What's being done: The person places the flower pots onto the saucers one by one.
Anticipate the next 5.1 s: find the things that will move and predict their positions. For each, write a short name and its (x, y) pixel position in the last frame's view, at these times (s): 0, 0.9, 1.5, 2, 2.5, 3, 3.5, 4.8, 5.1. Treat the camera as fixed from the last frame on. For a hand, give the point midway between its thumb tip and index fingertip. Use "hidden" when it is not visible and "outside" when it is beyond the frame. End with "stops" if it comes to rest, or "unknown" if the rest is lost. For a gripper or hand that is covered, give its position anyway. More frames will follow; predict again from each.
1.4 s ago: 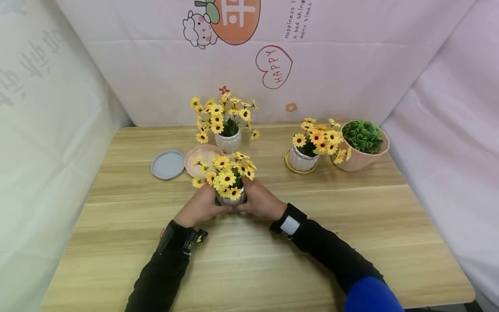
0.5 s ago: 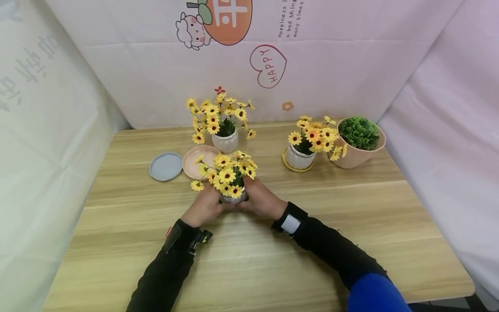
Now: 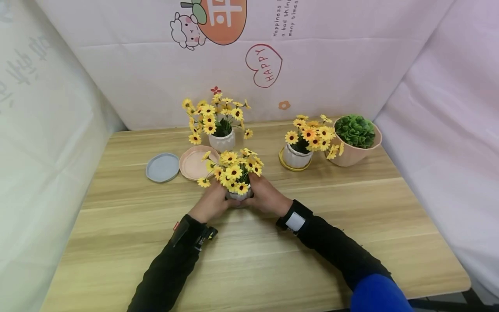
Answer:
white pot of yellow daisies: (237, 179) (250, 171) (258, 166) (261, 161) (263, 157) (264, 152) stops
gray saucer: (239, 198) (252, 191) (257, 186) (261, 183) (262, 178) (263, 173) (263, 168) stops
left hand: (244, 190) (256, 181) (262, 175) (265, 170) (268, 164) (268, 158) (268, 155) (206, 173) (176, 168)
right hand: (242, 188) (258, 180) (263, 175) (270, 169) (272, 163) (274, 157) (274, 152) (230, 164) (230, 147)

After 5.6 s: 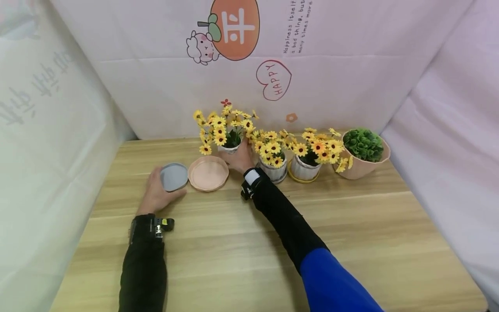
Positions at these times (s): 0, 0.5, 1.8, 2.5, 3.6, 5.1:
white pot of tall yellow daisies: (228, 139) (228, 139) (228, 139) (228, 138) (228, 140) (226, 150)
blue-gray saucer: (172, 177) (173, 176) (175, 192) (193, 206) (224, 206) (224, 204)
left hand: (178, 178) (177, 176) (177, 192) (195, 206) (226, 205) (226, 202)

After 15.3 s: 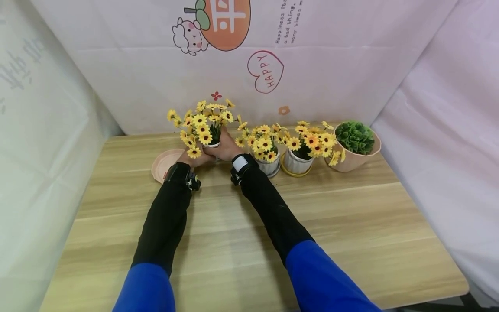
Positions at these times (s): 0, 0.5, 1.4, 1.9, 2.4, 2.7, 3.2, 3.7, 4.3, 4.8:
pink saucer: (171, 166) (171, 166) (171, 166) (176, 166) (175, 167) (176, 167) (178, 171) (186, 178) (199, 188) (215, 195)
left hand: (219, 153) (218, 153) (178, 170) (180, 170) (181, 169) (181, 170) (179, 174) (187, 182) (198, 192) (213, 197)
right hand: (218, 135) (219, 135) (221, 165) (295, 165) (357, 156) (353, 160) stops

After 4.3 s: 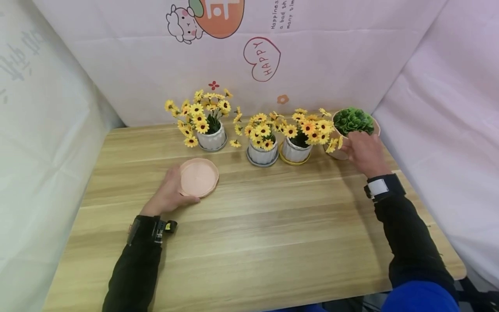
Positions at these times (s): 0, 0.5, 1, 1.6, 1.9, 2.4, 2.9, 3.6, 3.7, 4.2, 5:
pink saucer: (197, 179) (213, 184) (223, 188) (228, 189) (229, 188) (228, 187) (228, 187) (228, 187) hidden hidden hidden
pink pot with green plant: (353, 133) (353, 134) (354, 135) (358, 140) (360, 145) (363, 152) (362, 161) (355, 172) (354, 174) (344, 181) (320, 184)
left hand: (197, 182) (211, 187) (220, 190) stops
right hand: (350, 148) (351, 148) (350, 149) (354, 155) (357, 160) (359, 169) (360, 180) (354, 194) (352, 196) (344, 205) (323, 210)

